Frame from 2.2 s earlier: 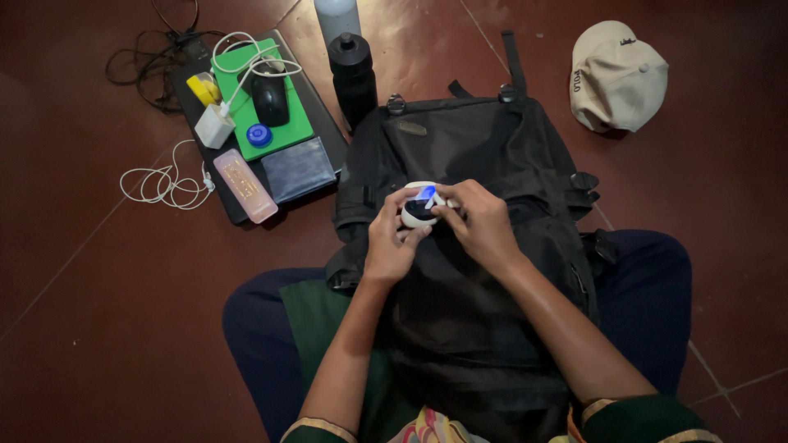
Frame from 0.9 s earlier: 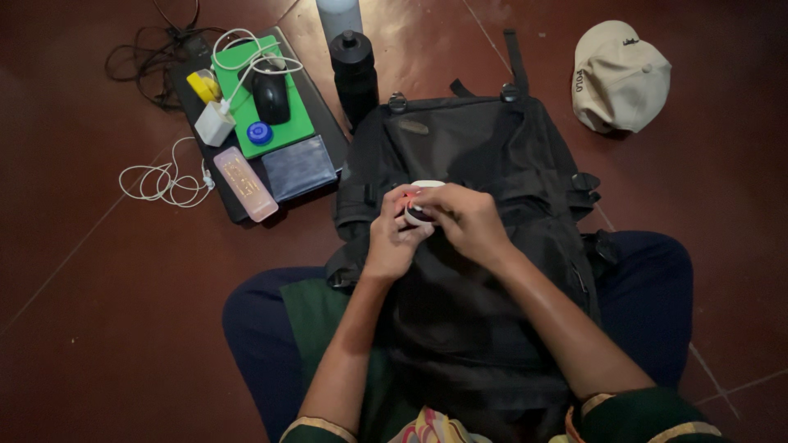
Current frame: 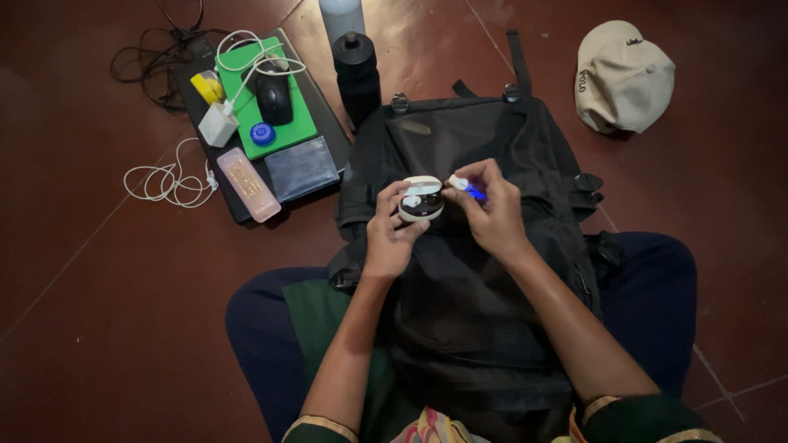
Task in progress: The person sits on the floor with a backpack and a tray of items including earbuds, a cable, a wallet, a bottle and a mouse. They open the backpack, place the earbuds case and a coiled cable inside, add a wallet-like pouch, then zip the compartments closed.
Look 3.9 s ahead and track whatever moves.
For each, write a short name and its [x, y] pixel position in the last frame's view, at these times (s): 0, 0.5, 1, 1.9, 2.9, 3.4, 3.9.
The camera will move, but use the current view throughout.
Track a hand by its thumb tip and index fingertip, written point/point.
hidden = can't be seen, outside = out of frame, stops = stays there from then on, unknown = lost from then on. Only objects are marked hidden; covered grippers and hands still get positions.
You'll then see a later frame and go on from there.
white earbud charging case: [421, 201] [421, 203] [423, 200] [427, 202] [418, 201] [442, 196] [485, 192]
white wireless earbud: [461, 183] [429, 194] [438, 190] [437, 202] hidden hidden hidden
left hand: [428, 224]/[405, 181] [429, 226]/[407, 183] [429, 223]/[409, 182] [433, 226]/[412, 184] [420, 213]/[403, 186] [422, 230]/[416, 206] [436, 228]/[427, 196]
right hand: [450, 187]/[460, 177] [441, 201]/[433, 186] [449, 196]/[440, 180] [453, 180]/[438, 173] [434, 224]/[430, 182] [433, 222]/[440, 171] [471, 192]/[493, 174]

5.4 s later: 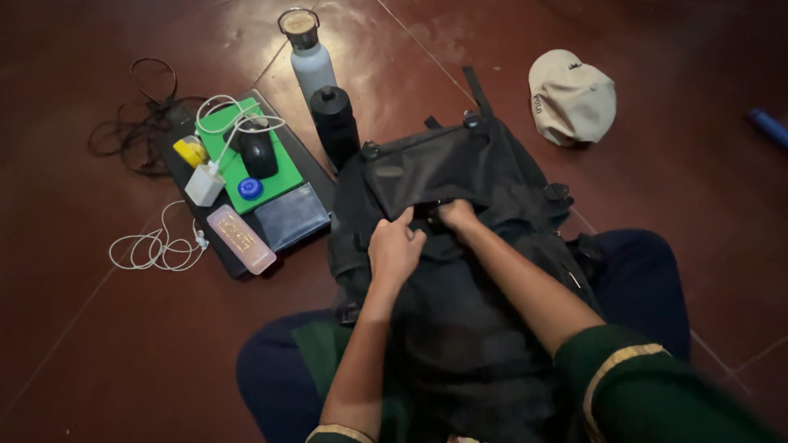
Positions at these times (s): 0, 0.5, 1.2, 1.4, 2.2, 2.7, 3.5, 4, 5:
white wired earphones: [158, 247] [158, 247] [158, 247] [158, 247] [158, 247] [158, 247] [179, 252] [183, 263] [407, 257]
left hand: [418, 234]/[410, 207] [423, 228]/[414, 206] [418, 223]/[420, 206] [402, 216]/[411, 207] [218, 274]/[223, 264] [213, 275]/[204, 260] [189, 285]/[201, 285] [212, 256]/[202, 241] [410, 244]/[411, 232]
right hand: [434, 203]/[435, 198] [442, 216]/[448, 201] [454, 227]/[451, 215] [449, 227]/[436, 213] [185, 352]/[162, 344] [195, 345]/[180, 335] [205, 305]/[201, 269] [231, 236]/[228, 256] [415, 238]/[419, 234]

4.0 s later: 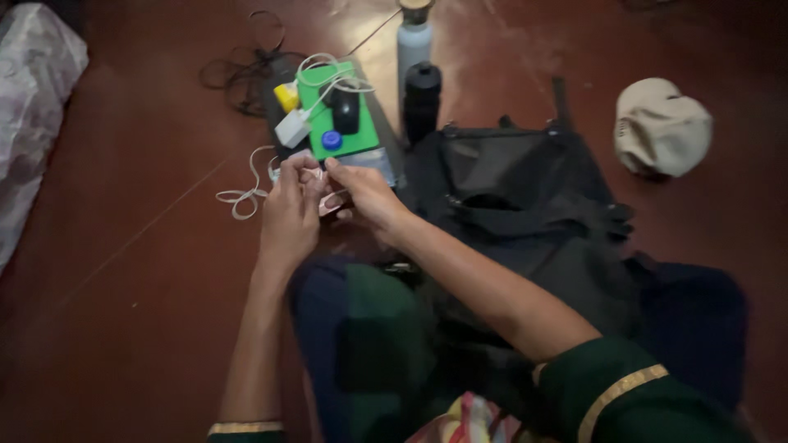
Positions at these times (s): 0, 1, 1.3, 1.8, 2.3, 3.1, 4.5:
white wired earphones: [273, 187] [470, 244] [460, 212] [510, 148] [508, 178] [466, 198] [483, 209]
left hand: [316, 178]/[311, 162] [482, 224]/[486, 214] [427, 191]/[429, 196] [375, 156]/[378, 160] [388, 184]/[386, 185] [387, 189]/[400, 191] [478, 237]/[485, 245]
right hand: [331, 168]/[322, 186] [487, 221]/[491, 219] [514, 206]/[516, 206] [690, 103]/[706, 105] [760, 111]/outside [503, 214]/[511, 215] [498, 217]/[499, 219]

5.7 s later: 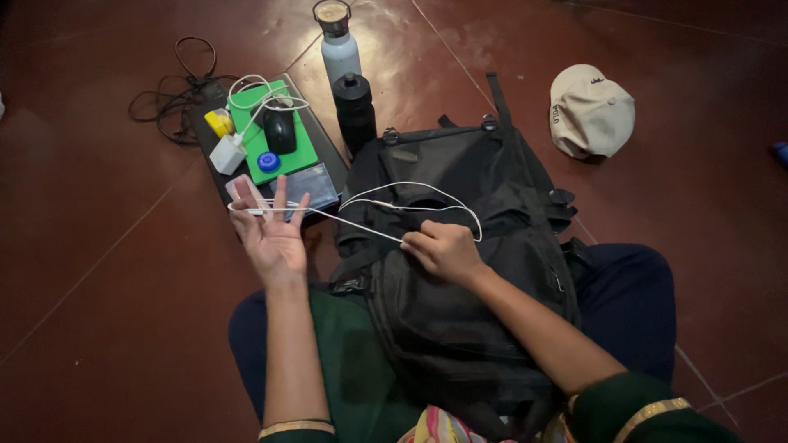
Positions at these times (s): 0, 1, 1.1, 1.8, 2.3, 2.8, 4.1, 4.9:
white wired earphones: [369, 215] [397, 219] [396, 221] [401, 226] [381, 230] [355, 218] [369, 217] [384, 226]
left hand: [237, 211]/[243, 202] [389, 238]/[393, 235] [390, 239]/[395, 238] [397, 254]/[405, 262] [361, 230]/[380, 228] [311, 211]/[323, 204] [364, 217]/[370, 209] [385, 237]/[396, 240]
right hand: [404, 246]/[408, 240] [421, 225]/[425, 219] [423, 223]/[429, 217] [409, 209]/[412, 206] [404, 225]/[402, 220] [389, 247]/[391, 239] [390, 237]/[394, 234] [390, 215]/[398, 213]

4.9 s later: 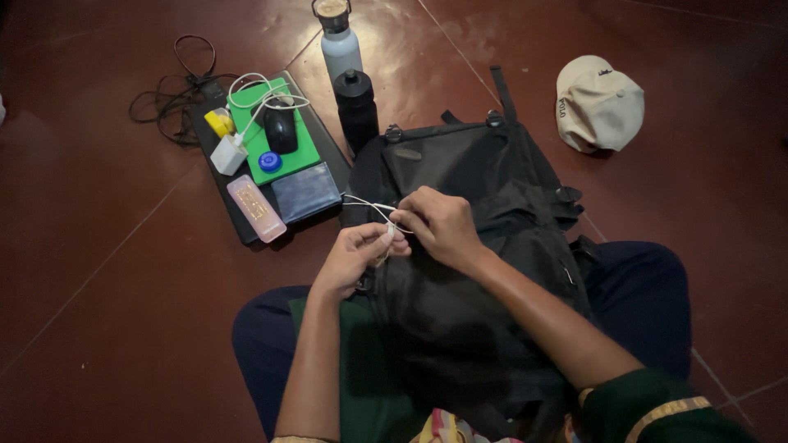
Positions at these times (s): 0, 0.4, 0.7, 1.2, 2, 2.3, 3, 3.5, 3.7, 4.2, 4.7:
white wired earphones: [388, 224] [388, 236] [386, 236] [364, 235] [340, 217] [339, 219] [320, 216] [309, 214] [304, 213] [360, 226] [384, 245]
left hand: [389, 236]/[401, 238] [386, 244]/[399, 244] [379, 242]/[394, 240] [337, 228]/[353, 227] [302, 211]/[312, 202] [298, 213]/[306, 207] [280, 210]/[286, 202] [261, 208]/[265, 199] [264, 208]/[269, 199] [347, 209]/[360, 209] [381, 229]/[393, 225]
right hand: [394, 213]/[402, 211] [387, 207]/[398, 203] [390, 204]/[399, 203] [393, 213]/[402, 217] [374, 243]/[384, 241] [376, 247]/[386, 246] [387, 241]/[403, 238] [367, 242]/[384, 238] [360, 232]/[376, 227] [377, 222]/[390, 218] [383, 219]/[390, 215]

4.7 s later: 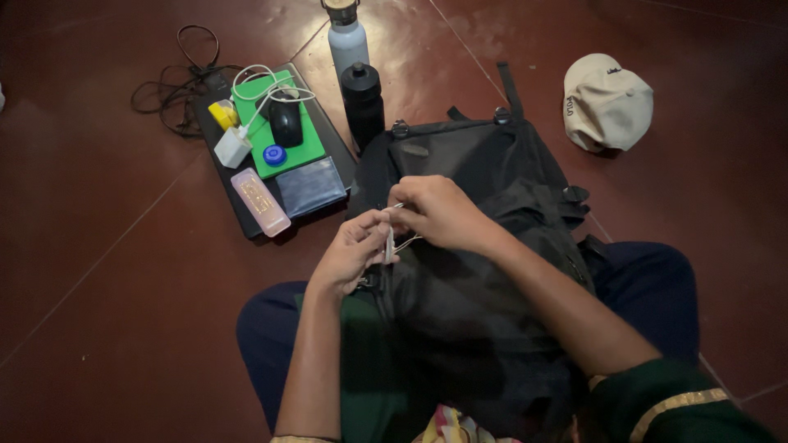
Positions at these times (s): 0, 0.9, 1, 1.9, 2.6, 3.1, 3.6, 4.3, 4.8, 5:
white wired earphones: [389, 240] [341, 217] [334, 212] [358, 214] [371, 216] [380, 236] [385, 226] [391, 234] stops
left hand: [387, 224]/[398, 220] [301, 212]/[314, 207] [297, 208]/[308, 204] [348, 203]/[353, 199] [365, 206]/[375, 210] [381, 215]/[391, 210] [395, 218]/[395, 230] [393, 219]/[398, 219] [396, 229]/[393, 225] [388, 219]/[392, 223]
right hand: [390, 213]/[397, 210] [391, 213]/[402, 237] [384, 211]/[402, 233] [384, 249]/[384, 241] [385, 223]/[385, 212] [383, 226]/[373, 207] [398, 228]/[403, 217] [402, 222]/[403, 214] [414, 224]/[400, 211] [405, 226]/[406, 204]

